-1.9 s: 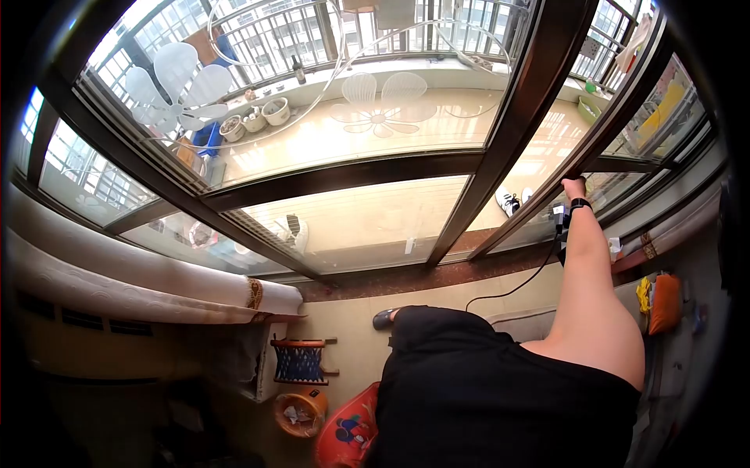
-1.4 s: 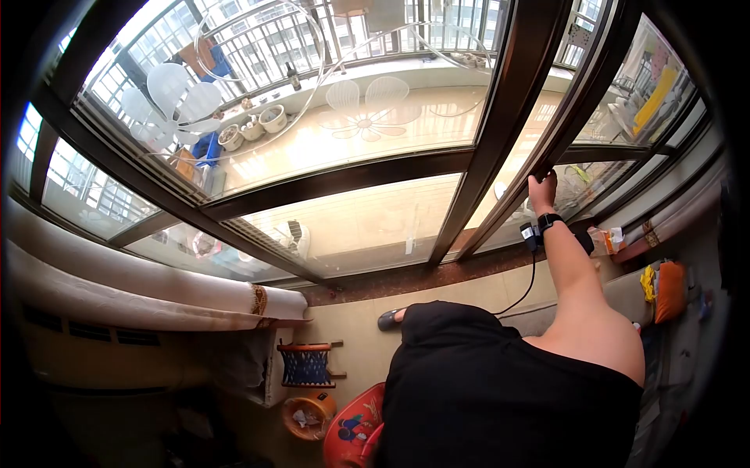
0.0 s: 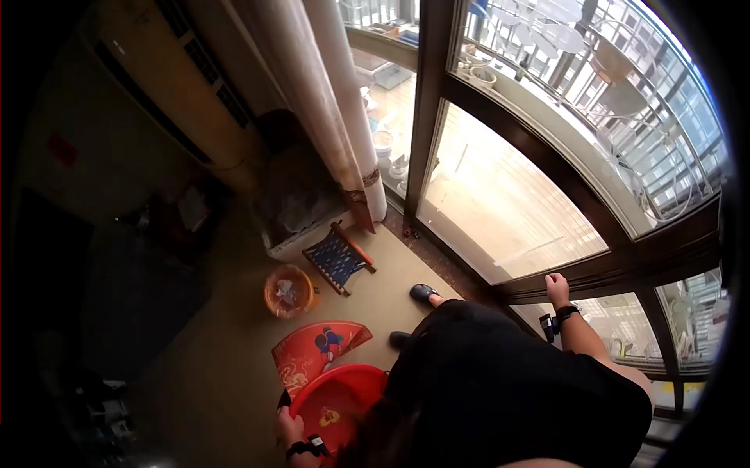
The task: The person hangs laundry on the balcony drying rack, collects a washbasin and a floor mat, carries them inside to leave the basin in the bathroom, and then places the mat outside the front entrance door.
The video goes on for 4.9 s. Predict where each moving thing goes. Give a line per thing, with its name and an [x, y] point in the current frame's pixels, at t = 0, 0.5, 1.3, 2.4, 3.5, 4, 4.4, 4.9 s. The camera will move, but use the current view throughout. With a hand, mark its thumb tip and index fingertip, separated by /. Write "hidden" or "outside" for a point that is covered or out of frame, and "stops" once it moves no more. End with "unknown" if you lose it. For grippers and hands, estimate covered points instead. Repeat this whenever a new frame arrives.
red plastic washbasin: [335, 409] [304, 441] [241, 465] outside outside outside hidden hidden
red dragon-print floor mat: [316, 349] [281, 381] [225, 423] [147, 412] [127, 448] [125, 462] outside outside
left hand: [295, 412]/[290, 411] [273, 423]/[272, 421] [220, 448]/[219, 448] outside outside outside unknown
right hand: [546, 272]/[549, 273] [347, 273]/[342, 270] [222, 407]/[223, 404] [130, 398]/[131, 395] [112, 438]/[112, 435] [112, 454]/[112, 452] [116, 465]/[116, 464] outside

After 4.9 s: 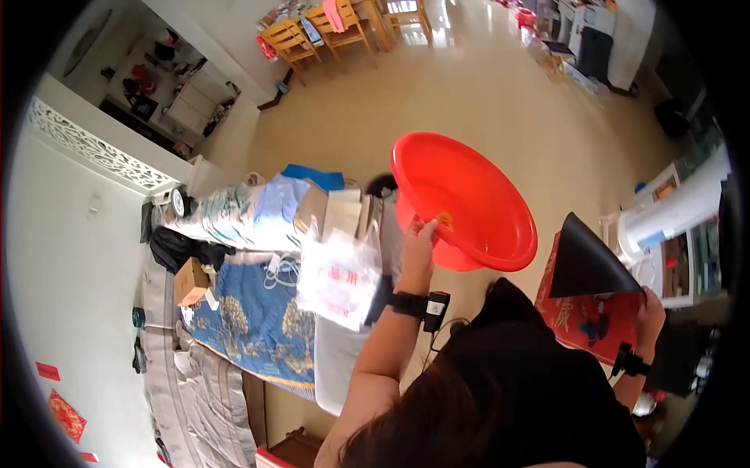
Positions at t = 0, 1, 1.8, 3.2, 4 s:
red plastic washbasin: [459, 206] [320, 72] [243, 86] [175, 120] [194, 78]
red dragon-print floor mat: [588, 292] [433, 44] [308, 45] [202, 83] [205, 76]
left hand: [431, 218]/[431, 213] [311, 81]/[311, 83] [238, 94]/[236, 95] [170, 125]/[171, 125] [186, 83]/[186, 84]
right hand: [643, 293]/[645, 285] [446, 19]/[447, 19] [311, 27]/[312, 28] [205, 71]/[207, 70] [209, 69]/[210, 69]

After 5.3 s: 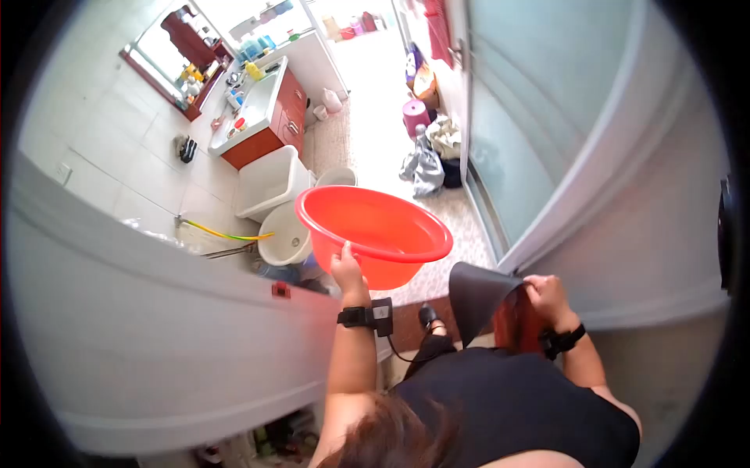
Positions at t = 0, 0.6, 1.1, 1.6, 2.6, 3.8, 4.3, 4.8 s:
red plastic washbasin: [373, 235] [336, 147] [324, 128] [318, 110] [311, 143] [308, 154] stops
red dragon-print floor mat: [497, 307] [409, 131] [371, 69] [369, 51] [359, 68] [334, 63] [313, 58] [299, 90]
left hand: [345, 237]/[347, 239] [305, 155]/[307, 155] [307, 142]/[310, 141] [318, 115]/[321, 117] [324, 145]/[326, 144] [299, 142]/[303, 143] [338, 144]/[344, 148] [382, 174]/[382, 176]
right hand: [528, 281]/[525, 279] [425, 102]/[424, 103] [384, 43]/[384, 45] [371, 13]/[374, 14] [355, 27]/[358, 27] [332, 30]/[333, 32] [306, 38]/[302, 41] [285, 38]/[282, 43]

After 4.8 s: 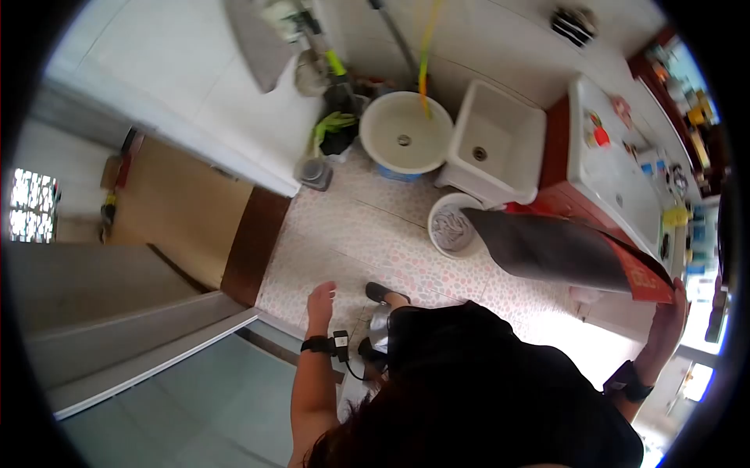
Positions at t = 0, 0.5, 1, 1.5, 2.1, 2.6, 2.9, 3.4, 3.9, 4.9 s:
red dragon-print floor mat: [565, 250] [244, 223] [111, 274] [96, 251] [78, 198] [77, 165] [83, 145] [87, 114] [101, 86] [140, 37]
dark red-brown entrance door: hidden hidden hidden hidden [136, 54] [136, 54] [136, 54] [136, 54] [136, 54] outside
left hand: [324, 282]/[331, 281] [263, 283]/[263, 277] [163, 299]/[142, 309] [117, 282]/[129, 276] [84, 230]/[89, 225] [67, 175]/[72, 169] [73, 154]/[76, 147] [75, 120]/[79, 118] [93, 85]/[95, 87] [132, 33]/[135, 35]
right hand: [679, 289]/[674, 275] [339, 138]/[321, 138] [87, 210]/[91, 214] [81, 216]/[88, 220] [57, 178]/[62, 178] [78, 135]/[79, 134] [90, 115]/[90, 114] [102, 96]/[103, 94] [119, 73]/[122, 71] outside

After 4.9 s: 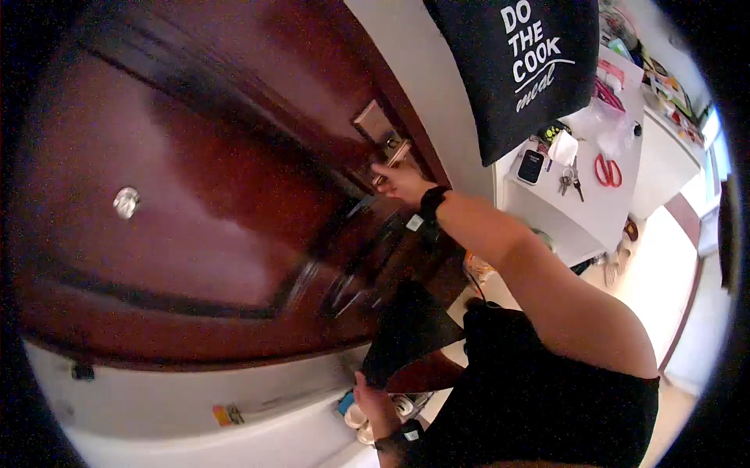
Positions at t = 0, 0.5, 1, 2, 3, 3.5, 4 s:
red dragon-print floor mat: [412, 339] [376, 320] [364, 314] [335, 256] [298, 250] [320, 249] [353, 250]
left hand: [361, 373]/[365, 367] [340, 338]/[335, 339] [314, 324]/[327, 318] [287, 264]/[292, 253] [223, 254]/[224, 246] [255, 251]/[259, 245] [315, 294]/[316, 292]
right hand: [374, 167]/[376, 171] [387, 177]/[401, 147] [355, 151]/[357, 164] [429, 292]/[428, 280] [402, 266]/[397, 264] [396, 247]/[394, 245] [381, 212]/[379, 207]

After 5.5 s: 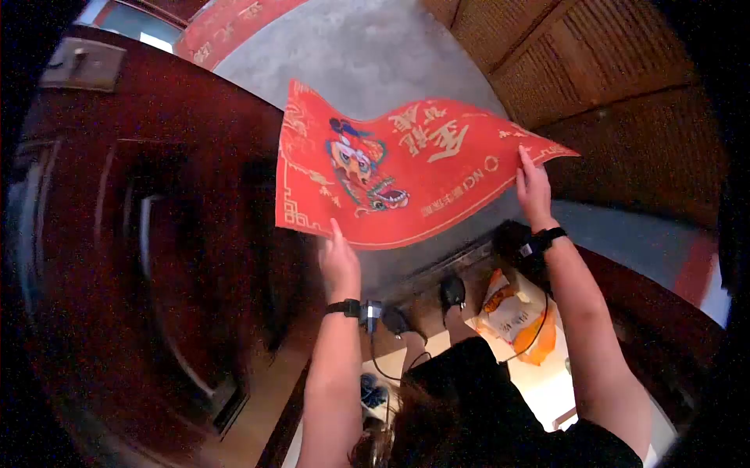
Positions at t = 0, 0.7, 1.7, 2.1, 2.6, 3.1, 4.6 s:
red dragon-print floor mat: [398, 164] [412, 163] [403, 178] [399, 181] [391, 184] [396, 184] [393, 205]
dark red-brown entrance door: [146, 228] [146, 228] [215, 217] [208, 222] [221, 242] stops
left hand: [345, 238]/[332, 216] [365, 244]/[359, 233] [285, 248]/[304, 252] [280, 244]/[298, 249] [312, 247]/[313, 248] [337, 252]/[340, 253] [326, 291]/[322, 291]
right hand: [520, 166]/[521, 145] [484, 195]/[483, 189] [493, 184]/[490, 183] [492, 185]/[489, 184] [489, 186]/[488, 184] [502, 183]/[502, 179] [507, 212]/[509, 211]

